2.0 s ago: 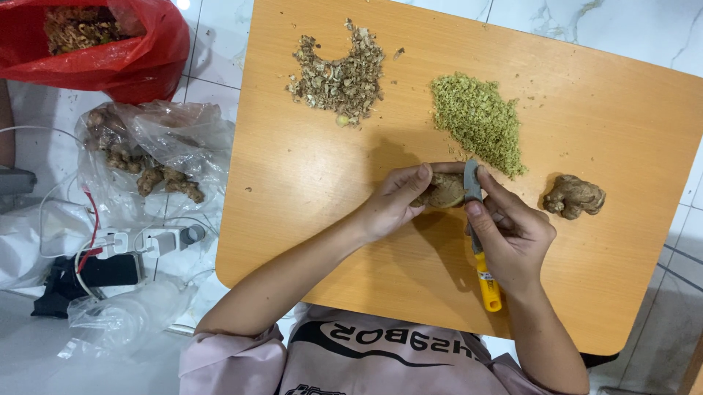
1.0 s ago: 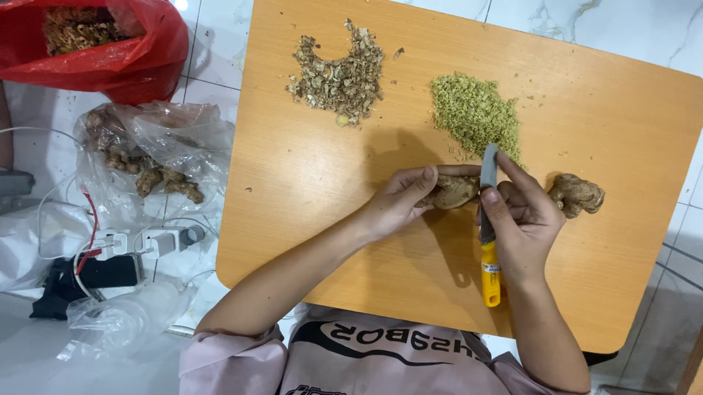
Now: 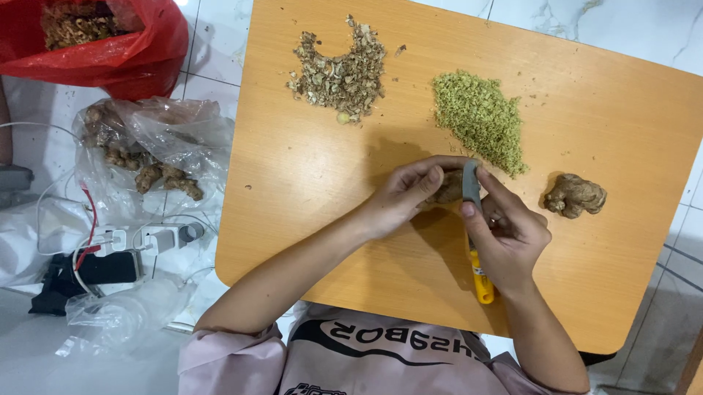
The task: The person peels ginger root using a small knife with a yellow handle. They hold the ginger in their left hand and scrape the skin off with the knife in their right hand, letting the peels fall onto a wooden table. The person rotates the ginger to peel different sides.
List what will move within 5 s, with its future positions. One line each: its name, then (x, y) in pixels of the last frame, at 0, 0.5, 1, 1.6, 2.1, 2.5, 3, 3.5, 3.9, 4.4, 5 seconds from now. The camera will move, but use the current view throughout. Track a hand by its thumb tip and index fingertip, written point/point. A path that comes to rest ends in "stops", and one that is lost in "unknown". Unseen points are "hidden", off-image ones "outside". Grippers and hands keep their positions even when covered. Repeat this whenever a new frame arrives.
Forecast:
small knife with yellow handle: (473, 236) (515, 210) (445, 137) (479, 228) (476, 228) (474, 229) (472, 231) (469, 229) (466, 227) stops
partly peeled ginger root: (446, 189) (439, 179) (425, 169) (431, 177) (435, 185) stops
left hand: (437, 167)/(470, 159) (418, 148)/(457, 154) (397, 133)/(445, 137) (418, 148)/(441, 153) (427, 153)/(456, 160) (430, 158)/(459, 163) (427, 171)/(464, 171) (430, 175)/(465, 174) (432, 175)/(464, 175) (435, 175)/(465, 178) (421, 165)/(460, 168)
right hand: (465, 202)/(483, 173) (493, 155)/(494, 108) (400, 90)/(393, 39) (472, 198)/(485, 163) (475, 202)/(487, 171) (473, 202)/(486, 171) stops

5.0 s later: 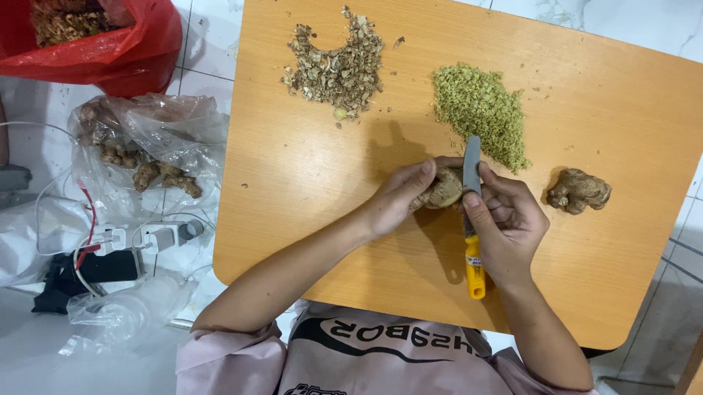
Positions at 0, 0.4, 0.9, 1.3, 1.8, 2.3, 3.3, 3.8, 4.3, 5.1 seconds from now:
small knife with yellow handle: (470, 223) (471, 225) (471, 227) (469, 228) (469, 228) (469, 227) (471, 226) (474, 223) (471, 224) (449, 167)
left hand: (425, 163)/(465, 166) (428, 166)/(466, 163) (433, 170)/(471, 166) (435, 171)/(470, 166) (434, 173)/(470, 171) (435, 175)/(471, 172) (432, 175)/(469, 180) (436, 175)/(469, 177) (432, 173)/(466, 177) (425, 146)/(456, 168)
right hand: (476, 196)/(488, 173) (473, 198)/(486, 174) (473, 198)/(486, 175) (470, 199)/(483, 178) (471, 200)/(486, 177) (471, 197)/(484, 178) (471, 197)/(485, 174) (489, 195)/(499, 173) (477, 195)/(491, 175) (410, 146)/(412, 79)

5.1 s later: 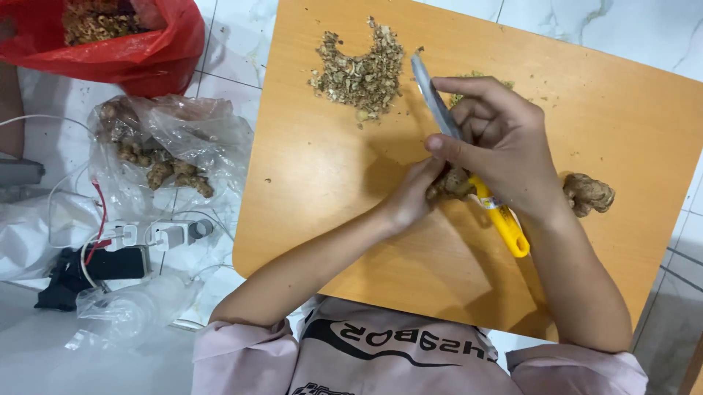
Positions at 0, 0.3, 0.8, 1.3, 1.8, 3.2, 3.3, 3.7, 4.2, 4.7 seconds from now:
small knife with yellow handle: (467, 165) (491, 179) (492, 224) (490, 224) (489, 222) (477, 233) (476, 233) stops
partly peeled ginger root: (453, 182) (445, 167) (446, 175) (449, 189) (451, 195) (448, 192) (448, 190) (448, 191) (448, 194) (449, 197)
left hand: (439, 149)/(466, 171) (427, 138)/(469, 136) (439, 152)/(468, 143) (447, 163)/(469, 154) (452, 170)/(475, 168) (451, 191)/(474, 160) (452, 190)/(475, 164) (449, 184)/(472, 175) (441, 179)/(472, 174) (436, 177)/(470, 176)
right hand: (430, 145)/(435, 85) (479, 143)/(473, 102) (483, 220)/(491, 173) (494, 210)/(504, 178) (496, 205)/(508, 183) (485, 207)/(493, 184) (484, 208)/(491, 184) (479, 204)/(484, 181) stops

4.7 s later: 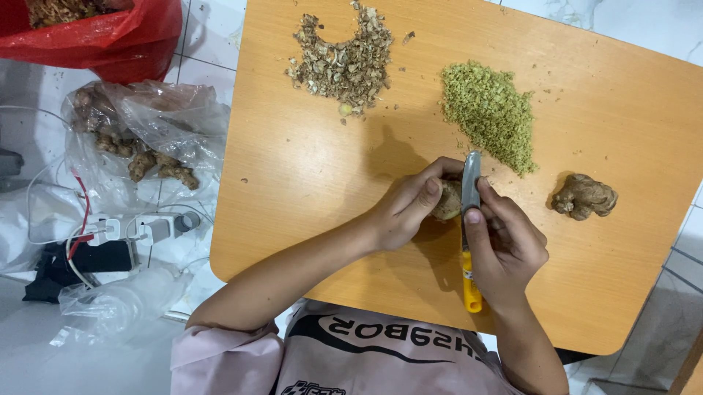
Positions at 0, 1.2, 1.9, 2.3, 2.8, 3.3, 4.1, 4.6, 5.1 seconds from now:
small knife with yellow handle: (468, 236) (467, 231) (465, 226) (501, 227) (479, 129) (402, 93) (447, 107) (536, 227) (517, 243)
partly peeled ginger root: (445, 199) (443, 199) (446, 185) (449, 189) (458, 209) (458, 210) (454, 183) (473, 187) (465, 195)
left hand: (430, 178)/(469, 174) (439, 185)/(466, 187) (433, 168)/(472, 164) (438, 165)/(470, 168) (450, 179)/(477, 189) (451, 180)/(473, 198) (438, 163)/(471, 161) (469, 198)/(485, 168) (457, 179)/(485, 167)
right hand: (475, 207)/(484, 184) (473, 207)/(479, 182) (463, 210)/(472, 191) (503, 201)/(522, 181) (448, 86)/(447, 52) (365, 67)/(339, 32) (422, 86)/(406, 33) (541, 204)/(535, 202) (531, 221)/(514, 216)

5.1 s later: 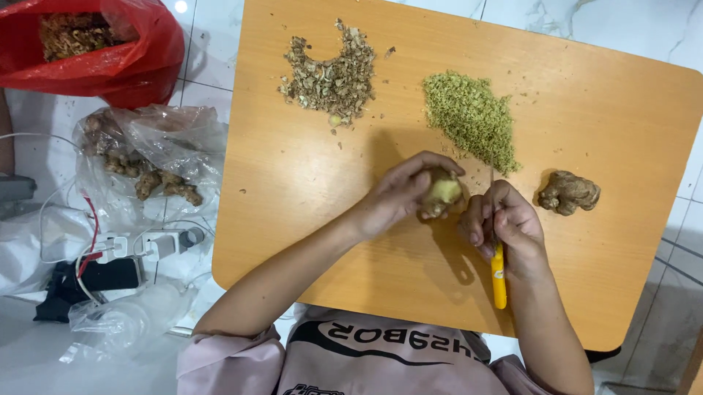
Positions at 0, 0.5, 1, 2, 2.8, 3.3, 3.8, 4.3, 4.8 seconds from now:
small knife with yellow handle: (495, 237) (493, 234) (483, 241) (475, 236) (474, 232) stops
partly peeled ginger root: (442, 193) (442, 206) (443, 217) (438, 210) stops
left hand: (432, 178)/(460, 167) (444, 233)/(461, 182) (450, 239)/(469, 202) (447, 235)/(461, 193) (453, 233)/(466, 195) (449, 224)/(460, 189) stops
right hand: (506, 215)/(493, 212) (501, 219)/(502, 187) (487, 230)/(492, 203) (474, 227)/(485, 199) (476, 222)/(488, 200) (474, 215)/(484, 192) (471, 215)/(483, 189) (470, 217)/(484, 187) (462, 221)/(479, 195)

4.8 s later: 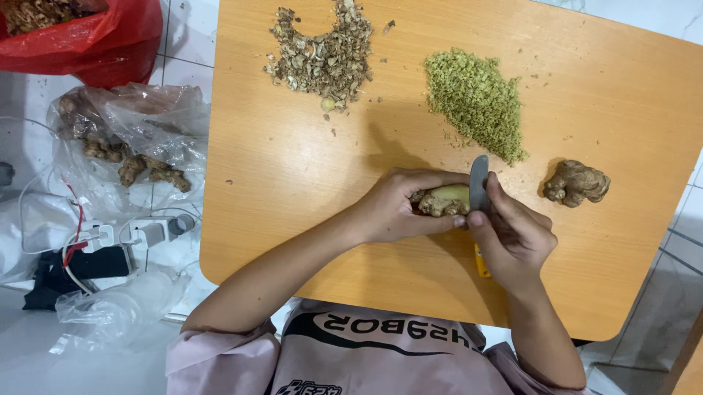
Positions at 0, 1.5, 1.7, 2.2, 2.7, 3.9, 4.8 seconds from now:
left hand: (458, 223)/(468, 183) (452, 227)/(468, 190) (451, 227)/(468, 188) (450, 229)/(467, 191) (454, 229)/(472, 185) (451, 218)/(467, 176) (454, 213)/(469, 169)
right hand: (470, 213)/(490, 185) (469, 221)/(486, 194) (466, 221)/(483, 194) (464, 224)/(480, 200) (473, 220)/(493, 194) (473, 213)/(495, 181) (476, 208)/(504, 179)

